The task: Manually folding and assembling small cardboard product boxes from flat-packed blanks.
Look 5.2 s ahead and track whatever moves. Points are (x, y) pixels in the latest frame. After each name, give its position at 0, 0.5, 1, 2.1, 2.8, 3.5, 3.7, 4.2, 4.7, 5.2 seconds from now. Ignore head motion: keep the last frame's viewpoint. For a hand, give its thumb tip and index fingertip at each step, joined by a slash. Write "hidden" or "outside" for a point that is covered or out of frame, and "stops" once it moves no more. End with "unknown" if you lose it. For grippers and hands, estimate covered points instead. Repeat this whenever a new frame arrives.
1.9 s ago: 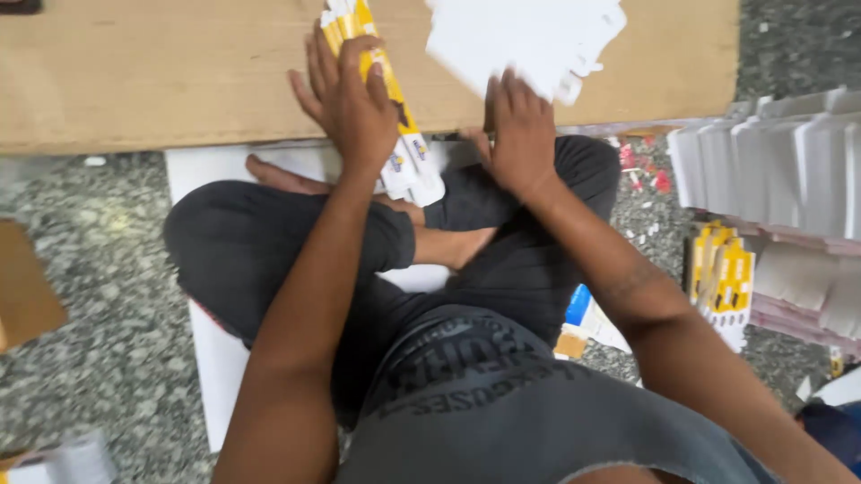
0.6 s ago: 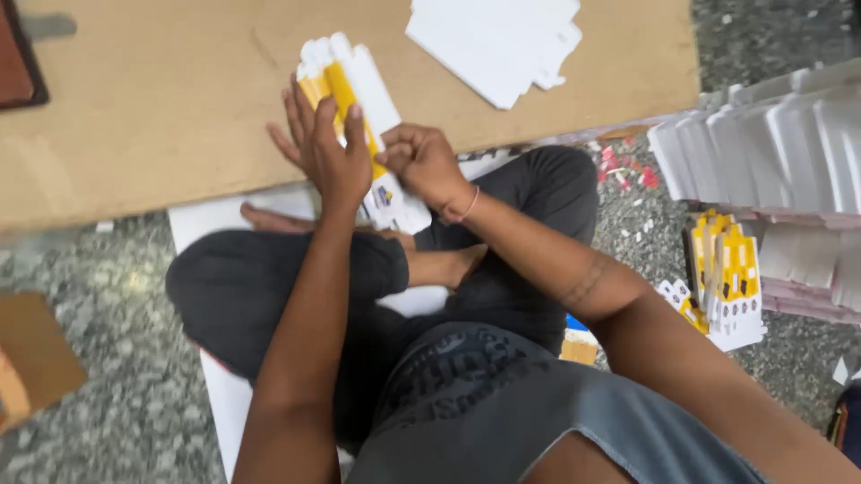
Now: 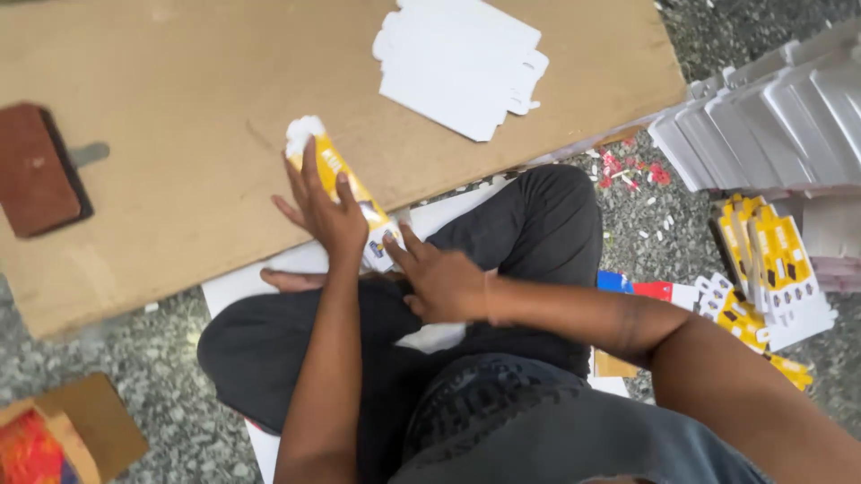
bundle of folded yellow and white cartons: (343, 192) (354, 188) (348, 184) (355, 188) (355, 193) (362, 200) (373, 202) (363, 203) (367, 214) (346, 188)
stack of flat white carton blanks: (457, 65) (442, 81) (436, 114) (453, 110) (441, 134) (429, 152) (458, 143) stops
left hand: (341, 174)/(310, 150) (357, 179)/(322, 138) (343, 177)/(337, 168) (344, 173)/(344, 158) (343, 178)/(314, 159) (349, 177)/(302, 159) (343, 171)/(319, 151) (345, 177)/(312, 158) (340, 173)/(343, 166) (346, 180)/(316, 149)
right hand: (408, 295)/(395, 236) (450, 111)/(510, 50) (444, 187)/(434, 164) (433, 181)/(425, 175) (445, 199)/(436, 161) (427, 186)/(427, 154) (404, 176)/(395, 172) (391, 218)/(375, 200) (388, 193)/(391, 192) (386, 240)/(372, 192)

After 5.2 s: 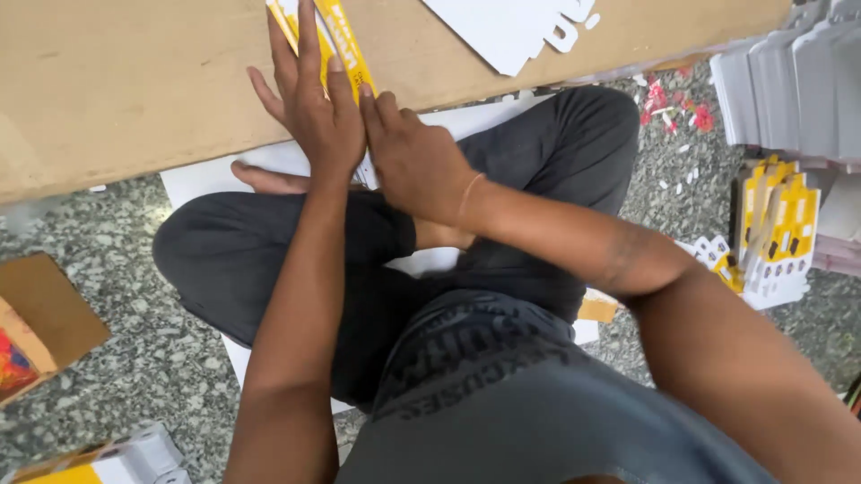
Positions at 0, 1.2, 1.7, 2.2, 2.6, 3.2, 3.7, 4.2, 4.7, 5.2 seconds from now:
bundle of folded yellow and white cartons: (336, 67) (364, 96) (368, 93) (362, 88) (348, 85) (363, 94) (354, 75) (358, 90) (342, 91) (358, 86)
stack of flat white carton blanks: (509, 24) hidden (486, 34) (527, 20) stops
left hand: (337, 55)/outside (333, 50)/(280, 19) (330, 45)/(338, 35) (335, 48)/(337, 35) (331, 46)/(325, 20) (340, 48)/(279, 8) (337, 42)/(336, 25) (358, 51)/(324, 21) (343, 70)/(295, 16) (371, 60)/(331, 11)
right hand: (384, 145)/(371, 77) (444, 43)/(467, 16) (466, 95)/(457, 78) (375, 106)/(375, 98) (364, 110)/(363, 92) (423, 77)/(420, 52) (375, 87)/(374, 76) (376, 114)/(374, 74) (374, 137)/(367, 69) (438, 151)/(434, 120)

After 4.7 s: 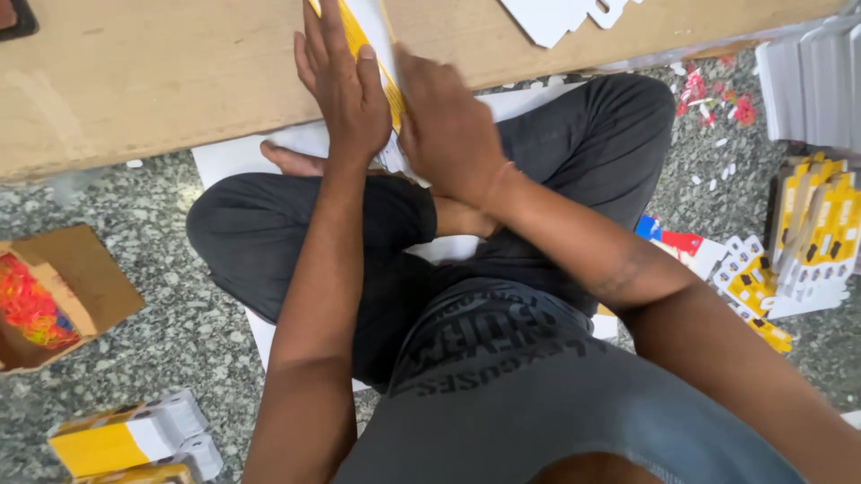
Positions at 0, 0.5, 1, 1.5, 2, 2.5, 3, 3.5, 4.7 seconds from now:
bundle of folded yellow and white cartons: (374, 74) (390, 69) (398, 68) (372, 24) (392, 65) (362, 48) (388, 67) (364, 35) (417, 45)
stack of flat white carton blanks: (558, 16) (558, 16) (558, 16) (558, 16) outside outside stops
left hand: (375, 52)/outside (403, 43)/outside (376, 26)/(379, 17) (382, 29)/outside (371, 37)/(383, 26) (368, 29)/outside (376, 40)/(378, 21) (374, 36)/outside (443, 80)/outside
right hand: (403, 121)/(401, 50) (467, 138)/(463, 106) (440, 50)/(444, 52) (413, 111)/(410, 39) (489, 88)/(487, 66) (409, 126)/(411, 109) (482, 61)/(494, 57) (403, 130)/(403, 66) (440, 92)/(444, 15)

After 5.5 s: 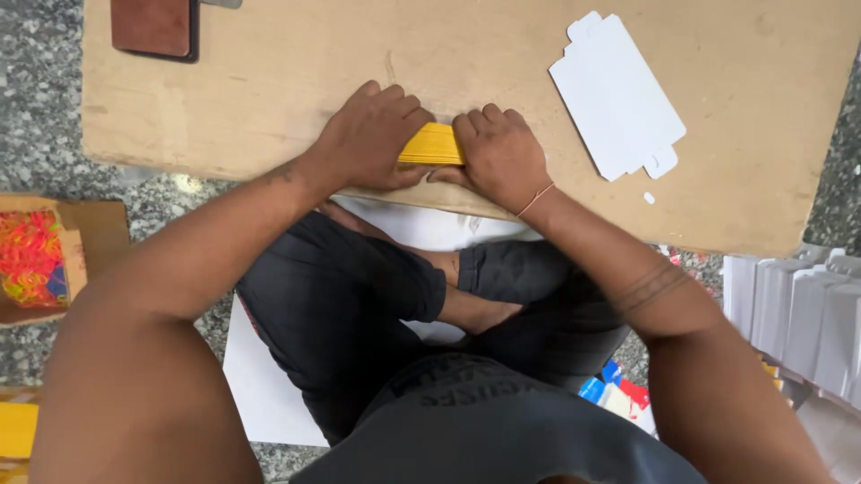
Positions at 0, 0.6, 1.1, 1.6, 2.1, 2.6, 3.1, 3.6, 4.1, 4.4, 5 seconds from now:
bundle of folded yellow and white cartons: (432, 144) (415, 127) (415, 109) (406, 152) (418, 175) (405, 179) (413, 168) (413, 173) (409, 158) (404, 179) (401, 173)
stack of flat white carton blanks: (616, 97) (616, 97) (616, 97) (616, 97) (616, 97) (570, 114) (528, 143) (509, 139) stops
left hand: (421, 174)/(416, 128) (380, 154)/(380, 67) (392, 149)/(386, 80) (388, 164)/(387, 126) (423, 154)/(380, 103) (401, 150)/(410, 124) (413, 154)/(421, 130) (410, 147)/(416, 147) (407, 150)/(407, 108) (408, 149)/(388, 109) (408, 146)/(375, 103)
right hand: (432, 179)/(465, 133) (433, 188)/(466, 93) (426, 150)/(459, 61) (419, 187)/(444, 144) (419, 202)/(402, 211) (547, 104)/(607, 103) (523, 169)/(603, 147) (486, 188)/(484, 186) (413, 217)/(422, 173) (428, 222)/(441, 190) (409, 213)/(425, 197)

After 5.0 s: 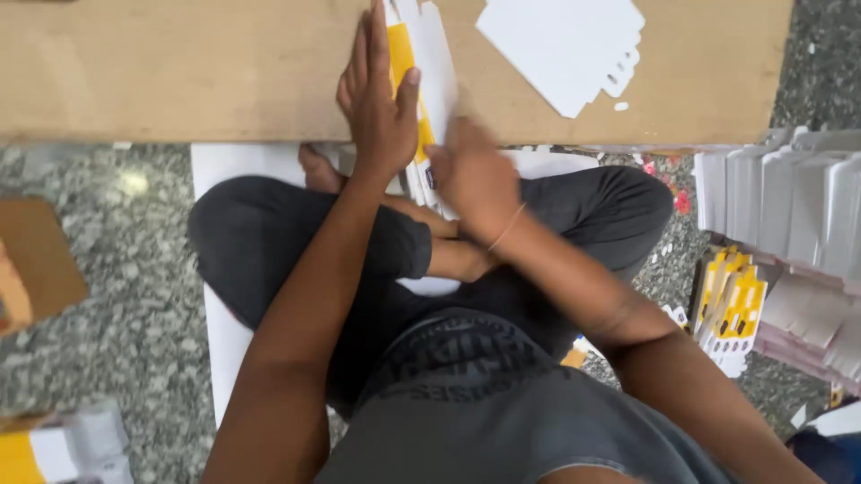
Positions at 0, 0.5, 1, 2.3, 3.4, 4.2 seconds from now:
bundle of folded yellow and white cartons: (414, 108) (433, 107) (425, 120) (428, 116) (426, 113) (438, 107)
stack of flat white carton blanks: (565, 47) (559, 63) (586, 55) stops
left hand: (420, 72)/(372, 17) (431, 78)/(431, 74) (431, 91)/(420, 64) (432, 71)/(425, 43) (421, 80)/(389, 25) (435, 81)/(443, 80)
right hand: (430, 155)/(448, 134) (518, 149)/(522, 126) (454, 135)/(473, 103) (443, 147)/(452, 115) (447, 238)/(456, 175) (490, 126)/(482, 117)

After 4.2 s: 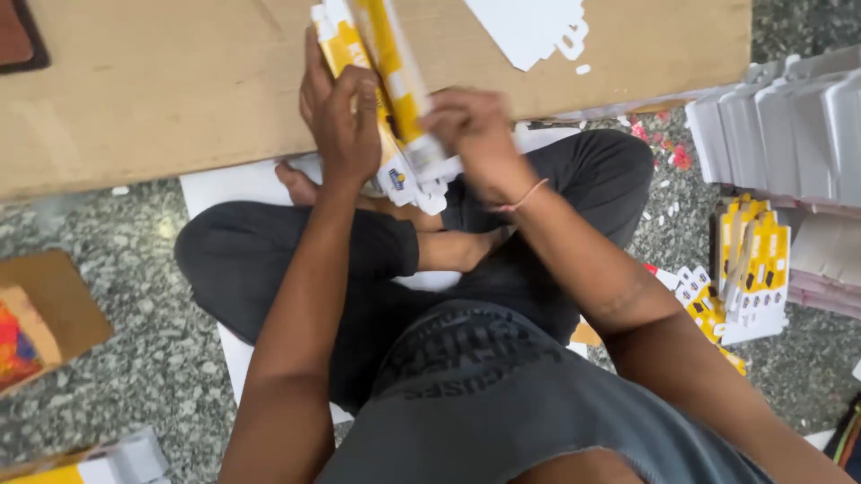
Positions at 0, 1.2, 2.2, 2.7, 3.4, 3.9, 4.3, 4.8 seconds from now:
bundle of folded yellow and white cartons: (379, 114) (385, 123) (374, 123) (374, 122) (382, 125) (398, 52) (433, 57) (431, 79)
stack of flat white carton blanks: (527, 27) (527, 27) (453, 99) (402, 111) hidden hidden hidden hidden
left hand: (368, 90)/(380, 87) (366, 86)/(382, 80) (360, 83)/(367, 78) (362, 102)/(329, 59) (371, 92)/(375, 77) (302, 122)/(253, 66) (440, 14)/outside (414, 69)/(413, 18)
right hand: (432, 123)/(425, 115) (444, 128)/(433, 123) (461, 149)/(462, 123) (399, 137)/(429, 61) (402, 156)/(403, 158) (417, 139)/(428, 68) (451, 106)/(457, 28) (455, 104)/(454, 65)

